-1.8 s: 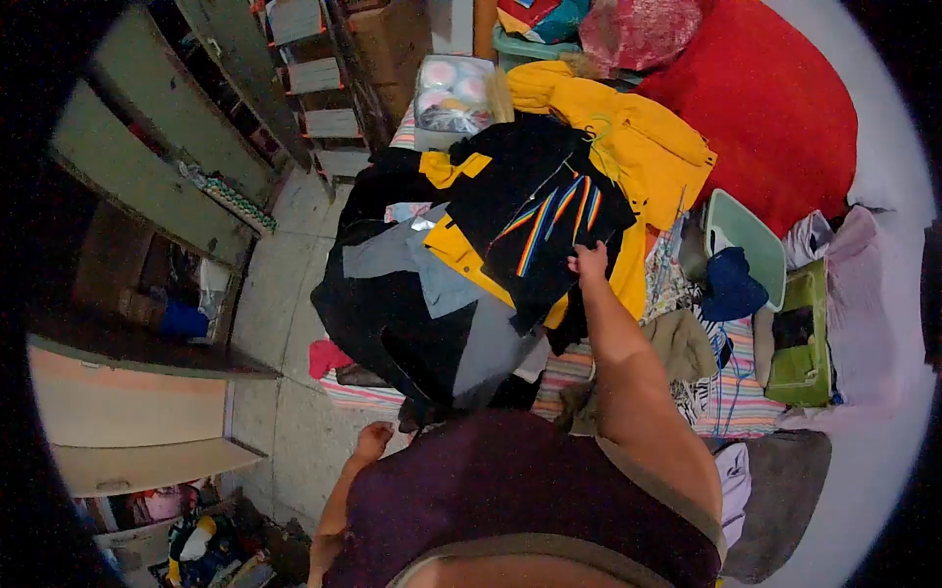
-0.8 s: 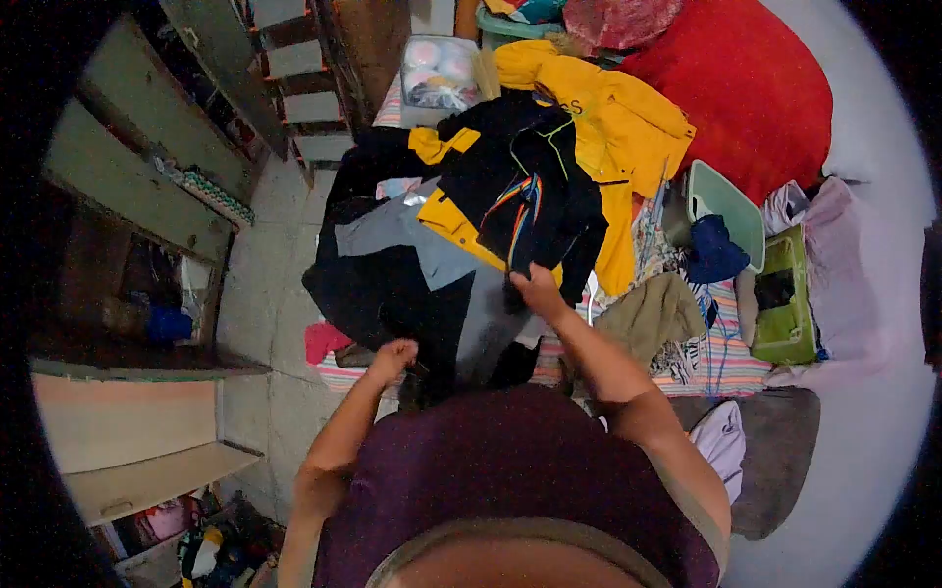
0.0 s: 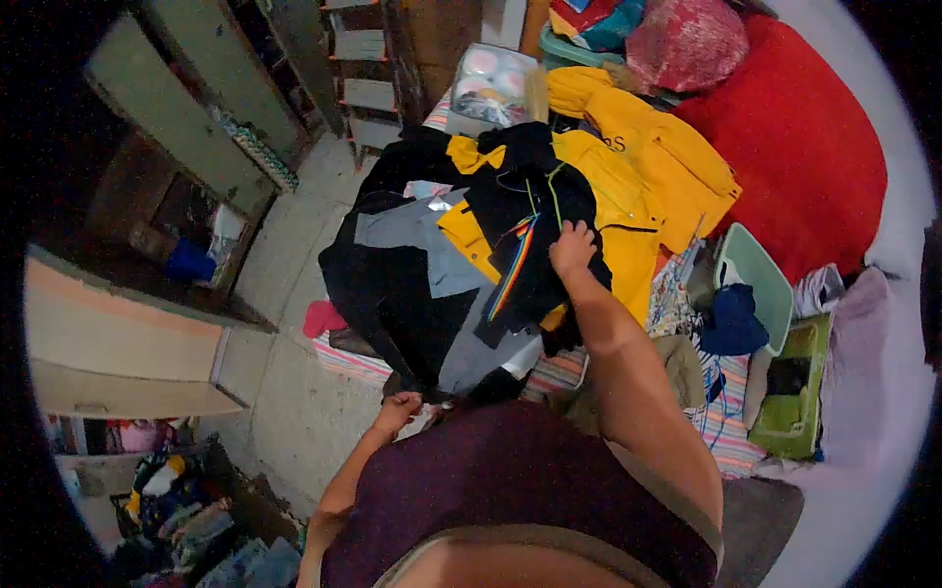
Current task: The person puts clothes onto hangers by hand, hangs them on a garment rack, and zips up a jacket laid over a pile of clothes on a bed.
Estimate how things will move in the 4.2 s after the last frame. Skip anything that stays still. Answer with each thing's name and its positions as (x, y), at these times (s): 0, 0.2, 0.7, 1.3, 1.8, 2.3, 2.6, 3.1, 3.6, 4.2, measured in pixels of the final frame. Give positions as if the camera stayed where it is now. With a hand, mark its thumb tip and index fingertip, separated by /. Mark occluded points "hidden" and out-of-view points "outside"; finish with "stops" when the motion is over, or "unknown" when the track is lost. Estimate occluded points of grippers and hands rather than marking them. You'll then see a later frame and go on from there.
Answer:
black jacket with rainbow stripes: (530, 250) (531, 242) (532, 220) (463, 280) (397, 309) (422, 320) (434, 301) (418, 271) (421, 287) (430, 301)
lime green wire hanger: (552, 188) (555, 175) (505, 167) (346, 287) (426, 272) (443, 247) (395, 257) (349, 306) (363, 265) (373, 280)
left hand: (419, 399)/(421, 402) (420, 398)/(423, 400) (476, 288)/(466, 252) (403, 283)/(408, 257) (277, 330)/(271, 301) (362, 399)/(362, 357) (393, 380)/(406, 333) (400, 313)/(377, 292) (350, 319)/(376, 304) (353, 324)/(385, 303)
right hand: (558, 244)/(568, 228) (574, 222)/(576, 216) (587, 180)/(581, 170) (480, 239)/(473, 224) (490, 256)/(485, 248) (502, 248)/(496, 239) (494, 234)/(485, 222) (489, 237)/(482, 224) (503, 212)/(494, 197) (502, 224)/(495, 210)

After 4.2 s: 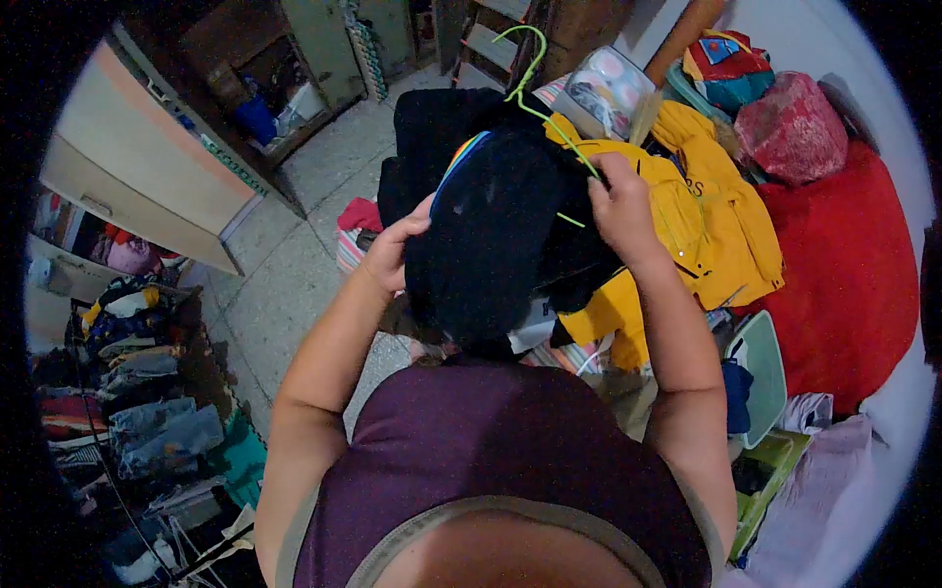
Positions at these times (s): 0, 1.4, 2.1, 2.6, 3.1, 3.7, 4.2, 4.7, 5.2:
black jacket with rainbow stripes: (497, 218) (466, 253) (458, 229) (440, 236) (433, 230) (459, 217) (474, 230) (462, 225) (454, 233)
lime green wire hanger: (530, 115) (427, 196) (458, 159) (432, 170) (438, 166) (471, 135) (468, 161) (472, 151) (474, 155)
left hand: (426, 196)/(461, 195) (448, 191)/(432, 192) (410, 238)/(391, 217) (430, 196)/(426, 190) (487, 259)/(498, 244) (413, 210)/(407, 202) (408, 208)/(393, 200) (409, 210)/(392, 196) (401, 212)/(392, 199)
right hand: (595, 179)/(595, 164) (520, 236)/(513, 228) (535, 213)/(535, 207) (511, 217)/(512, 210) (519, 214)/(521, 208) (545, 205)/(546, 199) (551, 231)/(553, 224) (556, 228)/(558, 225) (556, 234)/(559, 229)

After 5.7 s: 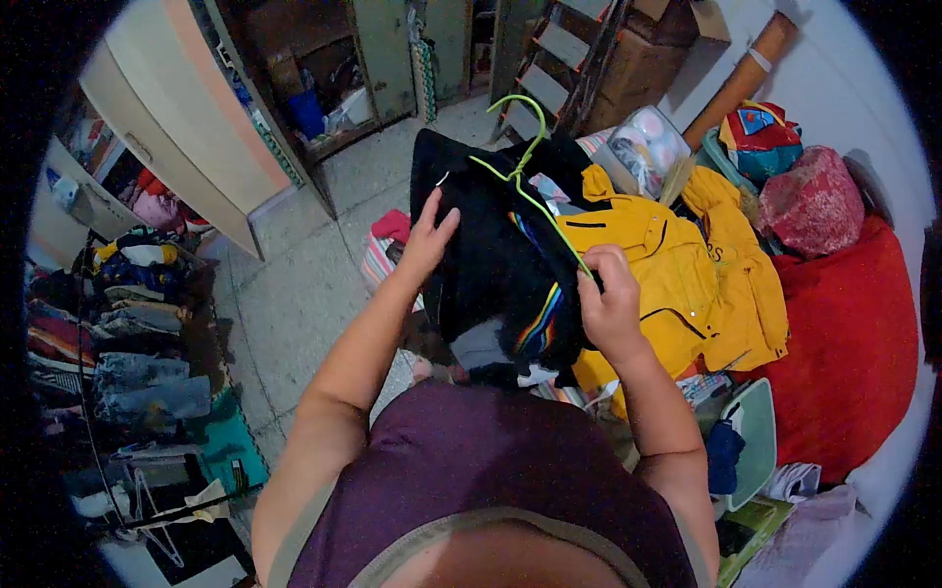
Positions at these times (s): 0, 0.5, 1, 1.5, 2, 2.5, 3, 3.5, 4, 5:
black jacket with rainbow stripes: (497, 253) (505, 257) (509, 266) (505, 242) (521, 263) (553, 222) (553, 253) (584, 290) (593, 293) (607, 282)
lime green wire hanger: (523, 190) (538, 183) (520, 197) (504, 186) (552, 181) (604, 127) (627, 167) (646, 248) stops
left hand: (453, 212)/(446, 201) (485, 220)/(471, 205) (436, 197)/(432, 191) (587, 292)/(579, 273) (584, 274)/(545, 255) (511, 168)/(514, 142) (461, 219)/(449, 182) (459, 298)/(455, 292) (510, 260)/(507, 260) (538, 297)/(529, 293)
right hand: (587, 271)/(590, 268) (604, 271)/(602, 262) (608, 269)/(607, 260) (606, 259)/(607, 249) (641, 251)/(642, 238) (677, 225)/(681, 218) (674, 267)/(679, 265) (657, 296)/(669, 288) (568, 371)/(569, 357) (564, 318)/(563, 318)

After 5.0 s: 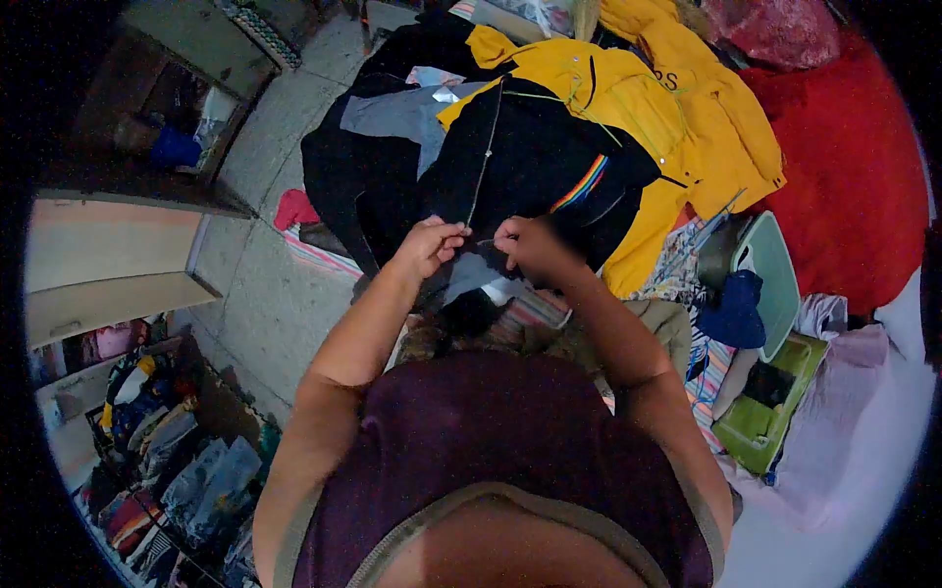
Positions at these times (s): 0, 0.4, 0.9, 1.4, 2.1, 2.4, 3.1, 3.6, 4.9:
left hand: (460, 226)/(447, 227) (455, 231)/(443, 234) (458, 251)/(451, 255) (483, 147)/(464, 143) (467, 104)/(459, 116) (446, 150)/(440, 172) (432, 224)/(431, 229) (439, 233)/(434, 234) (459, 240)/(451, 243)
right hand: (498, 246)/(497, 243) (500, 172)/(497, 166) (479, 161)/(477, 162) (480, 167)/(477, 170) (460, 228)/(460, 227) (461, 245)/(459, 243) (483, 254)/(484, 244) (485, 250)/(484, 248) (475, 247)/(474, 247)

